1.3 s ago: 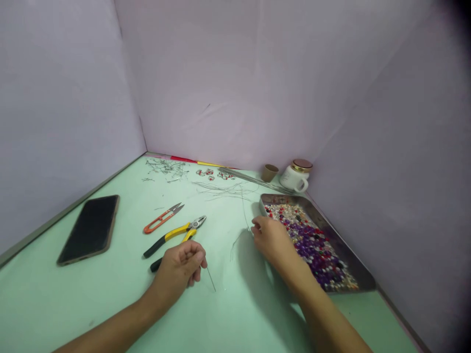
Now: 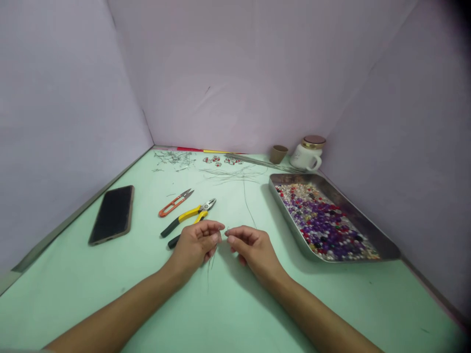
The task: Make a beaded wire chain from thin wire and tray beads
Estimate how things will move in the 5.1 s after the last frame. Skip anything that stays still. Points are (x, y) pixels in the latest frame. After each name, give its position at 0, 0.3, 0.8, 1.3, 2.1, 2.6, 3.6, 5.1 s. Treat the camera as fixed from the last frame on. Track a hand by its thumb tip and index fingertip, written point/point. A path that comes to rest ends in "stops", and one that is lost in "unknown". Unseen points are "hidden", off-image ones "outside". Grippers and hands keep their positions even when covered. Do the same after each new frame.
thin wire strand: (213, 252) (215, 255) (215, 253) (224, 245) (225, 241) (226, 247) (228, 253) (221, 250)
small bead: (226, 232) (227, 230) (225, 233) (227, 237) (226, 233) (228, 234) hidden (222, 247)
left hand: (220, 235)/(223, 228) (221, 238)/(221, 236) (222, 237)/(222, 238) (227, 238)/(226, 241) (227, 239)/(225, 242) (228, 242)/(226, 246) (232, 249)/(228, 254) (222, 242)/(219, 248)
right hand: (227, 237)/(225, 237) (229, 235)/(227, 234) (228, 238)/(226, 237) (228, 241)/(225, 237) (229, 240)/(225, 229) (230, 240)/(226, 233) (229, 239)/(229, 233) (225, 246)/(225, 225)

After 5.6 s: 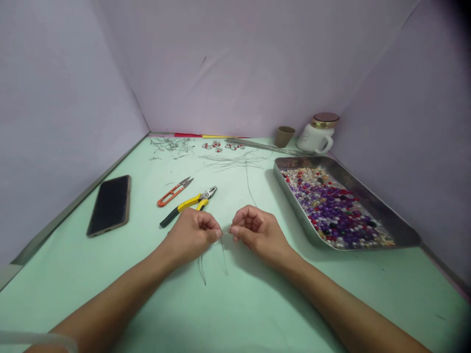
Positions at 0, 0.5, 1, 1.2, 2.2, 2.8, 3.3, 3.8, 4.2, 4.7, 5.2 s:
thin wire strand: (222, 237) (224, 240) (224, 240) (224, 240) (223, 243) (228, 238) (228, 231) (233, 224) stops
small bead: (223, 233) (224, 237) (224, 236) (224, 236) (224, 240) (228, 235) (229, 227) (236, 221) stops
left hand: (221, 233)/(219, 239) (220, 235)/(218, 240) (221, 238)/(220, 243) (222, 238)/(219, 243) (222, 243)/(220, 247) (225, 234)/(222, 240) (229, 230)/(226, 231) (232, 238)/(227, 245) (229, 243)/(221, 258) (229, 244)/(220, 259) (223, 222)/(226, 229)
right hand: (231, 229)/(236, 224) (234, 243)/(223, 237) (234, 243)/(225, 243) (234, 243)/(225, 242) (228, 242)/(226, 241) (228, 239)/(227, 232) (232, 230)/(231, 226) (236, 221)/(235, 216) (236, 221)/(235, 217) (233, 226)/(235, 218) (233, 225)/(235, 220)

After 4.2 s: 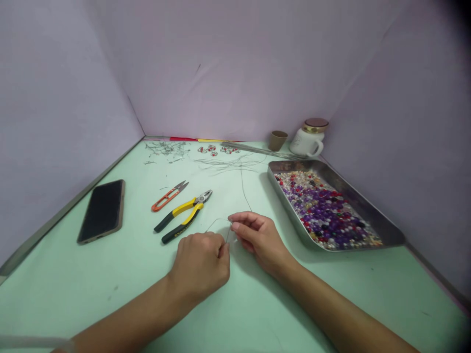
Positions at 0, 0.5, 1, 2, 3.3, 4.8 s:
yellow and black pliers: (187, 210) (187, 210) (187, 210) (187, 210) (202, 204) (222, 223)
thin wire strand: (228, 226) (227, 225) (227, 226) (222, 231) (241, 205) (254, 213)
small bead: (230, 225) (228, 224) (229, 226) (223, 229) (246, 205) hidden
left hand: (224, 246)/(216, 263) (224, 248)/(215, 264) (218, 225)/(221, 233) (221, 227)/(222, 234) (181, 235)/(205, 220) (189, 249)/(230, 223)
right hand: (231, 225)/(229, 221) (228, 230)/(230, 222) (228, 229)/(230, 224) (222, 236)/(225, 233) (247, 209)/(247, 207) (255, 213)/(257, 191)

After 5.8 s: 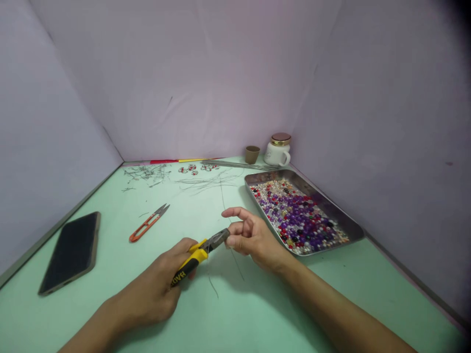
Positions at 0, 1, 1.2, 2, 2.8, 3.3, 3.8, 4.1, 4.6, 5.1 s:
yellow and black pliers: (199, 254) (197, 246) (196, 245) (199, 247) (187, 243) (178, 243) stops
thin wire strand: (228, 238) (225, 230) (224, 229) (228, 223) (214, 236) (199, 261) (198, 263) (198, 264) (201, 264) (197, 269)
small bead: hidden hidden hidden (229, 218) (218, 232) (200, 257) (199, 260) (199, 261) hidden hidden
left hand: (176, 285)/(193, 282) (165, 280)/(207, 242) (162, 279)/(203, 244) (175, 284)/(213, 256) (177, 261)/(188, 251) (198, 261)/(201, 254) (195, 263)/(196, 266) (196, 262)/(199, 260) (200, 263)/(202, 266) (194, 270)/(195, 275)
right hand: (226, 242)/(223, 216) (226, 230)/(228, 233) (226, 229)/(227, 233) (231, 219)/(232, 225) (219, 234)/(222, 240) (201, 259)/(205, 265) (198, 261)/(205, 268) (199, 261)/(206, 267) (199, 261)/(206, 268) (200, 269)/(194, 263)

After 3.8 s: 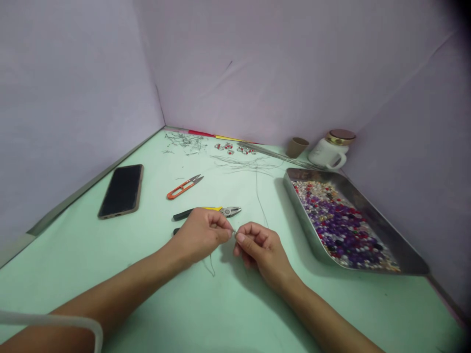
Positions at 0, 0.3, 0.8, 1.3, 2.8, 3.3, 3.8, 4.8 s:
yellow and black pliers: (212, 211) (212, 211) (212, 211) (212, 211) (212, 211) (212, 211) (213, 214) (240, 223)
thin wire strand: (233, 234) (233, 235) (236, 236) (232, 240) (233, 236) (234, 230) (239, 225) (278, 206)
small bead: (234, 232) (234, 233) hidden hidden hidden (237, 227) (245, 222) (283, 202)
left hand: (231, 234)/(230, 237) (233, 233)/(233, 232) (236, 235)/(236, 239) (230, 239)/(228, 244) (234, 232)/(237, 238) (234, 227)/(238, 233) (195, 218)/(206, 209) (212, 250)/(248, 240)
right hand: (235, 233)/(238, 241) (236, 233)/(239, 241) (236, 233)/(239, 241) (235, 240)/(229, 233) (230, 241)/(232, 247) (233, 235)/(237, 244) (244, 229)/(251, 238) (286, 212)/(287, 220)

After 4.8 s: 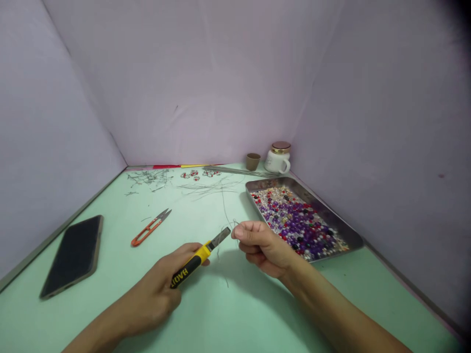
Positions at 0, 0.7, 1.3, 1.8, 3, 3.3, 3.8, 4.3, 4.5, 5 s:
yellow and black pliers: (200, 256) (200, 257) (200, 259) (202, 260) (181, 236) (171, 241) stops
thin wire strand: (230, 228) (229, 240) (231, 241) (231, 243) (213, 245) (199, 279) (189, 268) (203, 284) (206, 272) (207, 272)
small bead: (234, 224) hidden hidden hidden (217, 241) hidden hidden hidden hidden hidden
left hand: (174, 295)/(211, 271) (179, 286)/(211, 261) (184, 290)/(209, 273) (177, 294)/(206, 277) (186, 245)/(184, 233) (203, 267)/(205, 274) (187, 261)/(182, 271) (207, 275)/(204, 285) (204, 271)/(207, 261) (194, 281)/(187, 290)
right hand: (235, 233)/(242, 239) (230, 244)/(239, 249) (233, 248)/(240, 251) (233, 250)/(237, 253) (216, 253)/(224, 256) (198, 284)/(208, 288) (216, 283)/(213, 295) (203, 281)/(201, 274) (208, 272)/(208, 272) (210, 270)/(216, 275)

